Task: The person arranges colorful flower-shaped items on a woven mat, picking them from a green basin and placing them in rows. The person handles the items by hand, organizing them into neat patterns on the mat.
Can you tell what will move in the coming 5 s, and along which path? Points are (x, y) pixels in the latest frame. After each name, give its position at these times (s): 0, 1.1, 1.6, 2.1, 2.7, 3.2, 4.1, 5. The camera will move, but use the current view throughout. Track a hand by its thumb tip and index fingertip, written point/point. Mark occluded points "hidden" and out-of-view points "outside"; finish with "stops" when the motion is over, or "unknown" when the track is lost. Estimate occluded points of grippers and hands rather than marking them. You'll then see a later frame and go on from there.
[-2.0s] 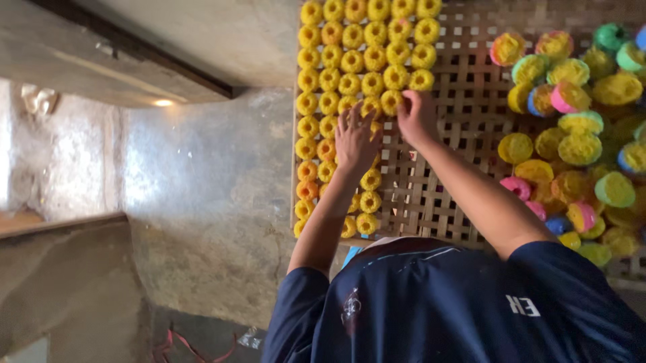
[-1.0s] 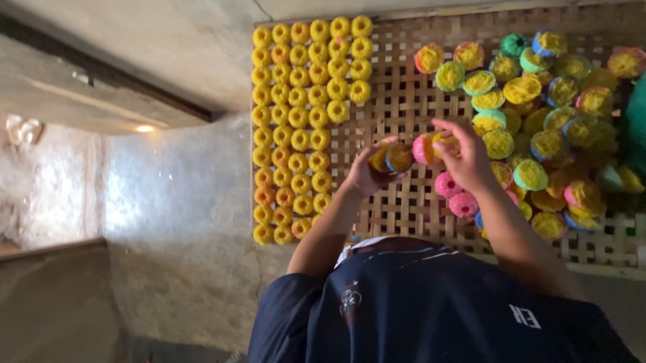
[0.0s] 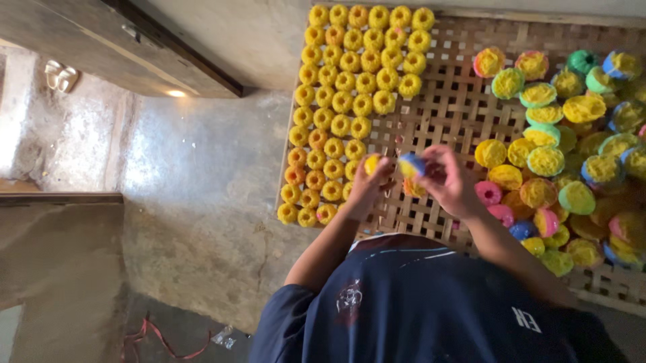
blue flower mold: (411, 165) (472, 117) (472, 117) (472, 117) (472, 117) (472, 117) (461, 113) outside
yellow flower mold: (373, 164) (399, 155) (445, 145) (476, 141) (476, 141) (476, 141) (468, 109) hidden
pink flower mold: (414, 187) (414, 187) (416, 183) (411, 180) (433, 172) (397, 166) (405, 134) (623, 146)
left hand: (387, 162)/(384, 158) (385, 150)/(408, 136) (417, 204)/(429, 174) (420, 201)/(420, 162) (412, 187)/(399, 134) (403, 169)/(403, 157) (408, 141)/(406, 140) (482, 171)/(500, 121)
right hand: (420, 175)/(428, 157) (426, 157)/(428, 151) (431, 151)/(454, 142) outside (428, 185)/(441, 168) (455, 159)/(478, 142) (458, 121)/(475, 103) (634, 136)/(614, 137)

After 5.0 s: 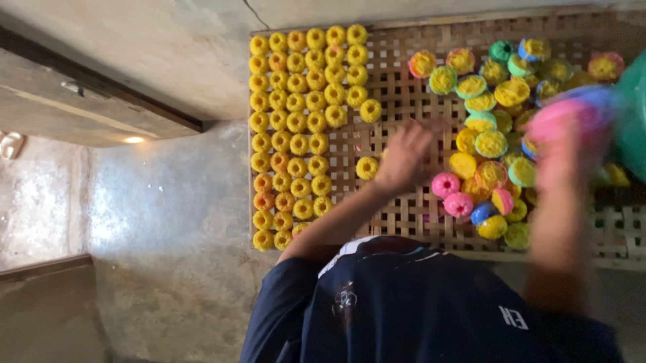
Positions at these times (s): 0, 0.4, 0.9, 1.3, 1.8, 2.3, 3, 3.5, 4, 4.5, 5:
pink flower mold: (445, 185) (445, 185) (415, 183) (334, 126) (352, 140) (367, 134) outside hidden hidden hidden hidden
pink flower mold: (458, 205) (458, 205) (458, 205) (458, 205) (458, 205) (458, 205) (442, 203) (415, 164) (369, 126) (369, 143) (369, 142)
yellow flower mold: (462, 165) (462, 165) (436, 161) (414, 142) (419, 135) (452, 125) hidden hidden hidden hidden hidden
pink flower mold: (491, 174) (491, 174) (491, 174) (491, 174) (491, 174) (491, 174) (491, 174) (449, 158) (419, 170) (417, 118) (592, 61)
left hand: (445, 170)/(448, 122) (438, 196)/(449, 166) (414, 196)/(418, 164) (357, 135)/(323, 116) (360, 154)/(359, 123) (379, 148)/(367, 118) (436, 219)/(448, 191) (424, 181)/(421, 162) (378, 145)/(371, 121) (380, 154)/(369, 125) (382, 159)/(381, 133)
right hand: (567, 113)/(551, 117) (476, 151)/(481, 148) (432, 167)/(444, 152) (408, 147)/(422, 127) (420, 148)/(433, 128) (430, 139)/(456, 113) (631, 106)/outside (456, 159)/(459, 160) (425, 172)/(430, 168) (416, 136)/(430, 113) (578, 96)/(598, 90)

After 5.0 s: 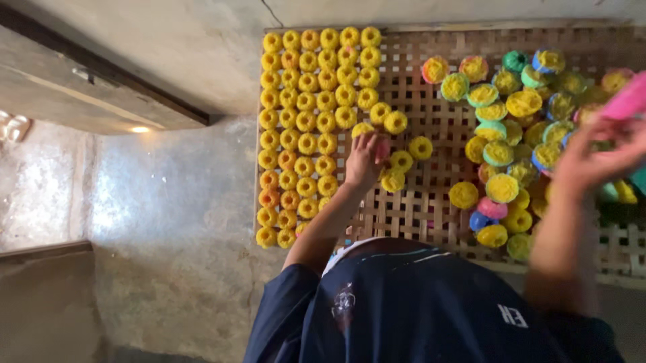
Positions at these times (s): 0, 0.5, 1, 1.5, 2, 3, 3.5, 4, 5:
pink flower mold: (382, 149) (400, 154) (394, 170) (389, 159) (375, 146) (621, 119) hidden hidden hidden
yellow flower-shaped cake: (396, 122) (396, 122) (396, 122) (396, 122) (396, 122) (396, 122) (388, 122) (374, 119) (379, 121)
yellow flower-shaped cake: (361, 132) (361, 132) (361, 132) (361, 132) (361, 132) (361, 132) (369, 134) (361, 147) (358, 144)
left hand: (392, 166)/(393, 140) (392, 155)/(402, 132) (387, 173)/(399, 158) (397, 173)/(398, 151) (371, 151)/(365, 125) (434, 163)/(428, 131) (369, 140)/(359, 135) (367, 151)/(354, 136) (358, 144)/(347, 134)
right hand: (593, 121)/(615, 116) (593, 133)/(589, 129) (401, 182)/(401, 173) (475, 144)/(492, 125) (477, 133)/(491, 125) (609, 113)/(620, 110) (386, 112)/(393, 103) (378, 116)/(386, 105) (380, 136)/(382, 123)

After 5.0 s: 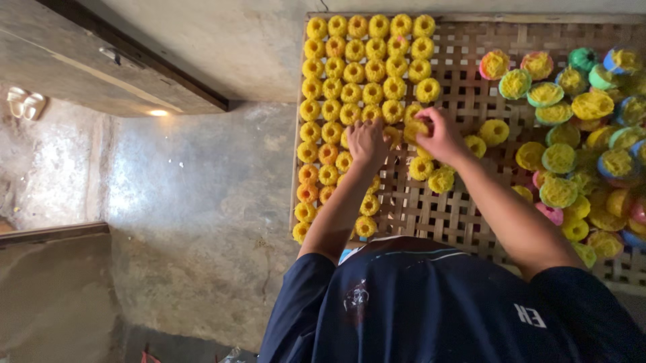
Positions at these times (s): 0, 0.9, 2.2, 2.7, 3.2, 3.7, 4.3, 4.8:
yellow flower-shaped cake: (421, 168) (421, 168) (421, 168) (404, 166) (388, 162) (392, 163) (381, 163) (381, 163)
yellow flower-shaped cake: (415, 113) (423, 96) (411, 96) stops
left hand: (390, 137)/(379, 126) (370, 139)/(366, 131) (398, 142)/(406, 127) (406, 132)/(403, 121) (376, 161)/(372, 150) (384, 168)/(380, 157) (429, 193)/(430, 167) (388, 206)/(397, 193)
right hand: (415, 129)/(419, 116) (427, 94)/(432, 85) (451, 131)/(456, 124) (413, 160)/(417, 152) (420, 158)/(422, 151) (411, 162)/(416, 159) (454, 167)/(460, 162) (428, 207)/(434, 198)

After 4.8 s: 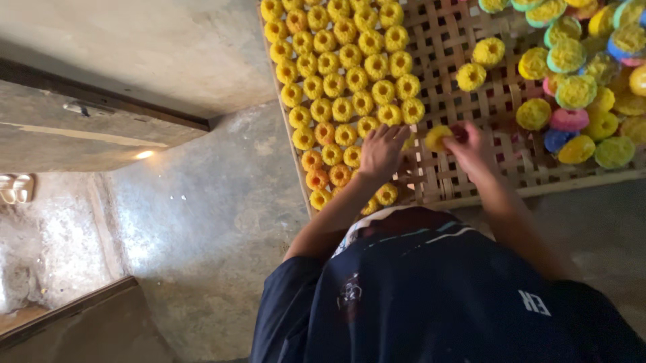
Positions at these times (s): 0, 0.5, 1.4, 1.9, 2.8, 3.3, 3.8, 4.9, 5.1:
yellow flower mold: (534, 63) (534, 63) (534, 63) (534, 63) (534, 63) (480, 133) (485, 178) (372, 169) (363, 178)
yellow flower-shaped cake: (470, 77) (470, 77) (461, 68) (416, 138) (407, 167) (400, 171) stops
yellow flower-shaped cake: (489, 52) (489, 52) (495, 40) (450, 141) (433, 161) (429, 163) stops
yellow flower-shaped cake: hidden hidden hidden hidden hidden hidden hidden (428, 170) (414, 191)
left hand: (405, 151)/(410, 134) (401, 149)/(394, 137) (452, 74)/(445, 55) (417, 142)/(407, 130) (412, 171)/(402, 163) (455, 144)/(467, 136) (485, 182)/(495, 165) (384, 182)/(375, 162) (368, 184)/(364, 167)
right hand: (445, 141)/(448, 130) (429, 136)/(437, 130) (495, 41)/(509, 29) (457, 139)/(462, 125) (437, 160)/(446, 150) (488, 164)/(487, 123) (494, 196)/(500, 188) (439, 172)/(438, 161) (421, 190)/(423, 179)

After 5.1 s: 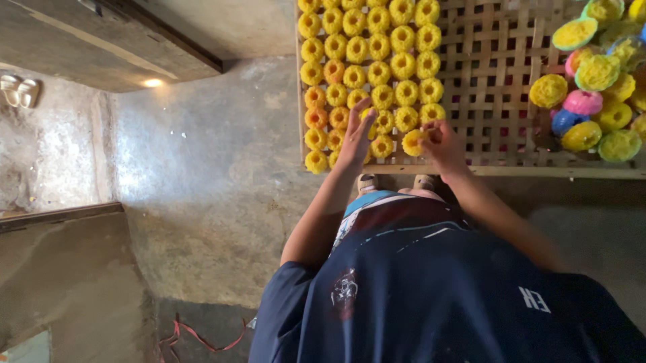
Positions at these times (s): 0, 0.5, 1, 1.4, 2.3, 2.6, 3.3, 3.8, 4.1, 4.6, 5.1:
yellow flower mold: (367, 119) (365, 124) (366, 125) (407, 147) (390, 130) (367, 133) (365, 137) (508, 145) hidden hidden hidden
yellow flower mold: (548, 91) (548, 91) (539, 91) (424, 139) (390, 130) (368, 133) (366, 137) (507, 145) hidden hidden hidden
yellow flower-shaped cake: (414, 143) (406, 138) (402, 143) (402, 143) (402, 143) (402, 143) (402, 143) (402, 143) (402, 143) (397, 127) (410, 131)
yellow flower-shaped cake: hidden hidden hidden hidden (426, 131) (419, 146) (425, 144) (437, 141) (437, 141) (435, 122) (442, 122)
left hand: (372, 113)/(370, 100) (369, 115)/(370, 107) (363, 116)/(370, 109) (404, 123)/(426, 127) (389, 134)/(391, 122) (370, 135)/(369, 126) (367, 137)/(367, 127) (458, 161)/(462, 147) (452, 166)/(451, 154) (403, 144)/(398, 127) (409, 147)/(406, 131)
right hand: (421, 138)/(425, 128) (414, 140)/(412, 123) (539, 105)/(544, 60) (415, 159)/(421, 118) (437, 135)/(439, 127) (423, 146)/(429, 137) (442, 149)/(444, 128) (509, 165)/(511, 130) unknown

